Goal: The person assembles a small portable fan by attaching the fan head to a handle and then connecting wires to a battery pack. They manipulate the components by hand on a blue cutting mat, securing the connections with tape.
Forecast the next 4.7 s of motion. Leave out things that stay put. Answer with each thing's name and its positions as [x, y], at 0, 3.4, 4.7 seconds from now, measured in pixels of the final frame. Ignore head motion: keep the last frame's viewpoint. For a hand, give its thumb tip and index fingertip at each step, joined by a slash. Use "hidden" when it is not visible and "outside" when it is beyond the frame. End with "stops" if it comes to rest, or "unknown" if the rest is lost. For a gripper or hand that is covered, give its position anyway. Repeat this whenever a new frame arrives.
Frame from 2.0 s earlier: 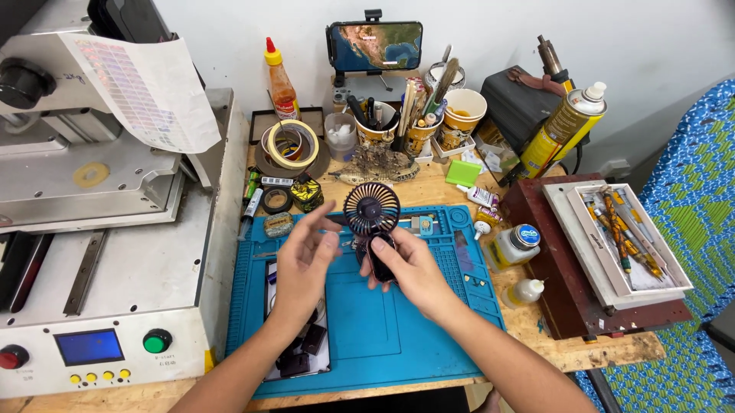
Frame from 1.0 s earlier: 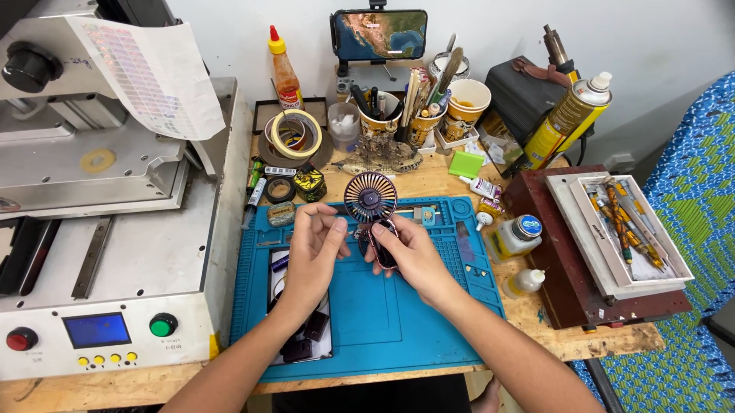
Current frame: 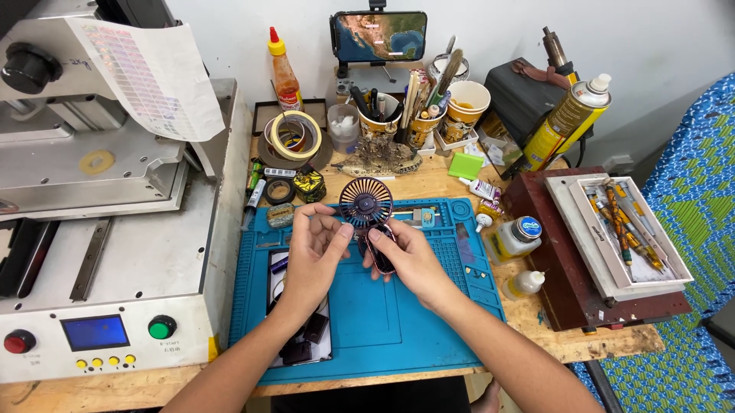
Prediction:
dark purple handheld fan with open grille: [372, 224] [355, 232] [366, 232]
left hand: [348, 227]/[332, 213] outside outside
right hand: [370, 232]/[365, 243] [357, 241]/[354, 250] [365, 237]/[360, 247]

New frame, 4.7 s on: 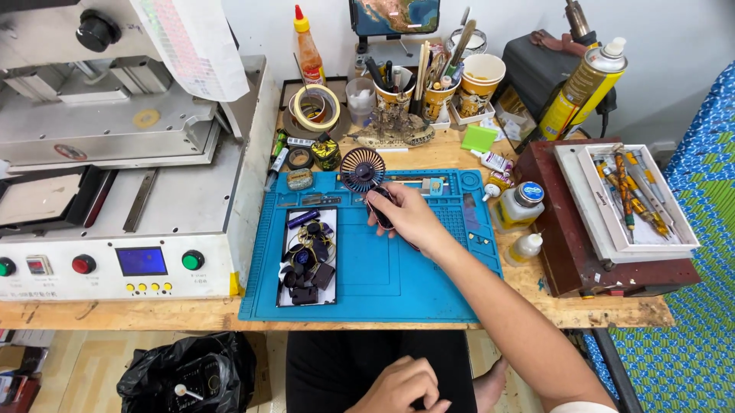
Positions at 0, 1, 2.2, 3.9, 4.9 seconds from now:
left hand: [452, 402]/[424, 402] [385, 289]/[407, 286] [352, 407]/[374, 398] outside unknown
right hand: [369, 193]/[365, 204] [372, 197]/[372, 208] [371, 202]/[372, 214] [406, 175]/[362, 195] [401, 180]/[370, 199]

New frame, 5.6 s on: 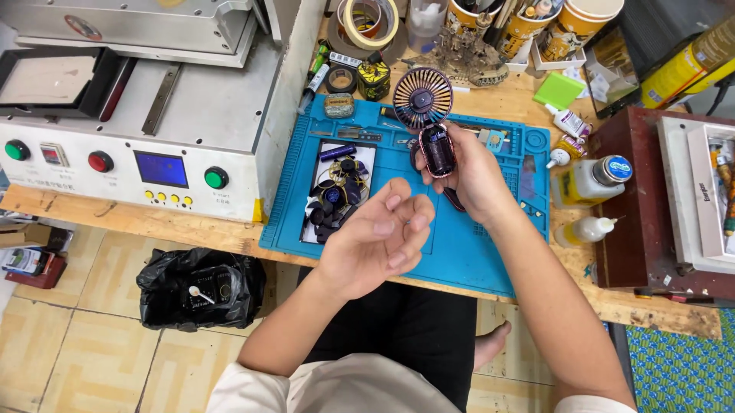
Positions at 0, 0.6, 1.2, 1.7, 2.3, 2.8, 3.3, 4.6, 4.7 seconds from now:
dark purple handheld fan with open grille: [428, 123] [436, 107] [413, 115] [404, 128] [430, 108] [405, 196] [401, 210] stops
left hand: [393, 227]/[391, 204] [494, 337]/[466, 324] [491, 310]/[473, 302] outside outside [405, 383]/[429, 386] outside/[368, 402] [357, 175]/[346, 149] [363, 173]/[354, 147]
right hand: [447, 124]/[417, 141] [442, 136]/[420, 113] [405, 150]/[423, 122] [402, 150]/[421, 126] [448, 128]/[408, 121] [398, 218]/[418, 200] [435, 183]/[451, 160] [423, 181]/[425, 133] [423, 173]/[425, 129]

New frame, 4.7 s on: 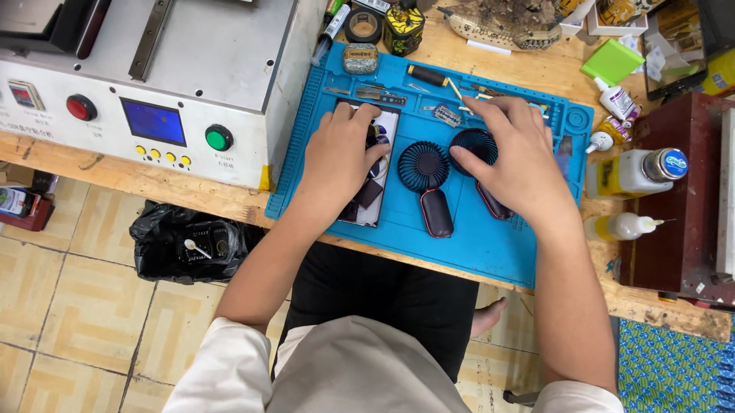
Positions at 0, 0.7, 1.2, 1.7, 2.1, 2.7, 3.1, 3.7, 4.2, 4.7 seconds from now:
small dark fan blade with motor and wires: hidden [406, 174] [397, 201] [450, 117] [437, 129] stops
thin yellow wire: hidden hidden hidden hidden [433, 132] [410, 156] [409, 160] [404, 161] hidden hidden
left hand: [385, 144]/[377, 112] [385, 138]/[394, 95] [364, 151]/[370, 124] [394, 118]/[405, 91] [380, 13]/[466, 71] [371, 60]/[456, 105] [381, 72]/[456, 108] [383, 75]/[457, 108] [402, 88]/[414, 39] [382, 145]/[376, 139]
right hand: [457, 151]/[465, 99] [418, 173]/[421, 143] [393, 212]/[399, 186] [441, 121]/[449, 102] [587, 81]/[502, 60] [579, 103]/[489, 93] [574, 108]/[489, 96] [548, 125]/[490, 101] [529, 91]/[504, 140] [461, 136]/[458, 124]

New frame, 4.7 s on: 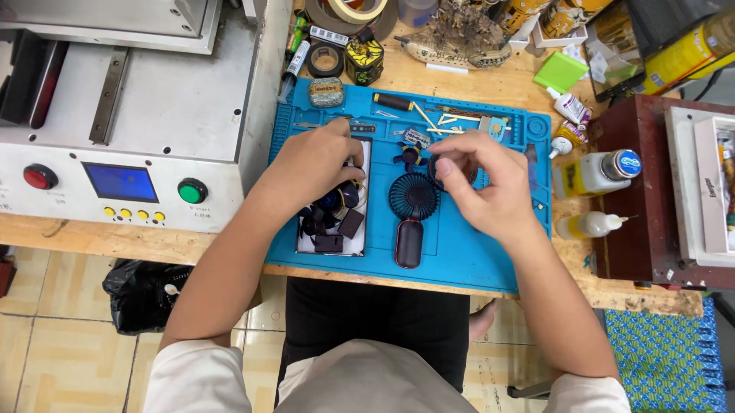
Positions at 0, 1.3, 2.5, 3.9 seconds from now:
small dark fan blade with motor and wires: [410, 156] [351, 150] [358, 149] [391, 147]
left hand: [361, 174]/[354, 169] [347, 128]/[349, 130] [348, 124]/[353, 126] [393, 113]/[388, 97]
right hand: [437, 164]/[433, 154] [355, 162]/[360, 138] [372, 151]/[367, 126] [400, 148]/[399, 119]

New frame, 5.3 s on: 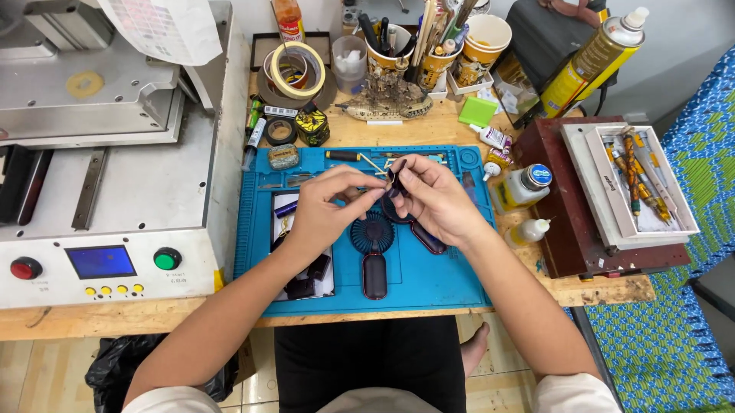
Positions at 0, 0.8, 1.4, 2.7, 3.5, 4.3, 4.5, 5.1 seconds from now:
small dark fan blade with motor and wires: [395, 181] [375, 206] [398, 176] [405, 172] [380, 206] [385, 197] [384, 194] [385, 190]
left hand: [379, 193]/[381, 184] [365, 184]/[368, 180] [375, 189]/[378, 190] [374, 188]/[374, 172] [376, 198]/[376, 195] [372, 197]/[378, 197] [369, 192]/[374, 192] [370, 196]/[371, 196]
right hand: [402, 174]/[392, 171] [380, 213]/[373, 187] [399, 176]/[391, 171] [411, 163]/[403, 159] [374, 204]/[370, 193] [386, 200]/[379, 182] [382, 203]/[376, 170] [383, 194]/[377, 188]

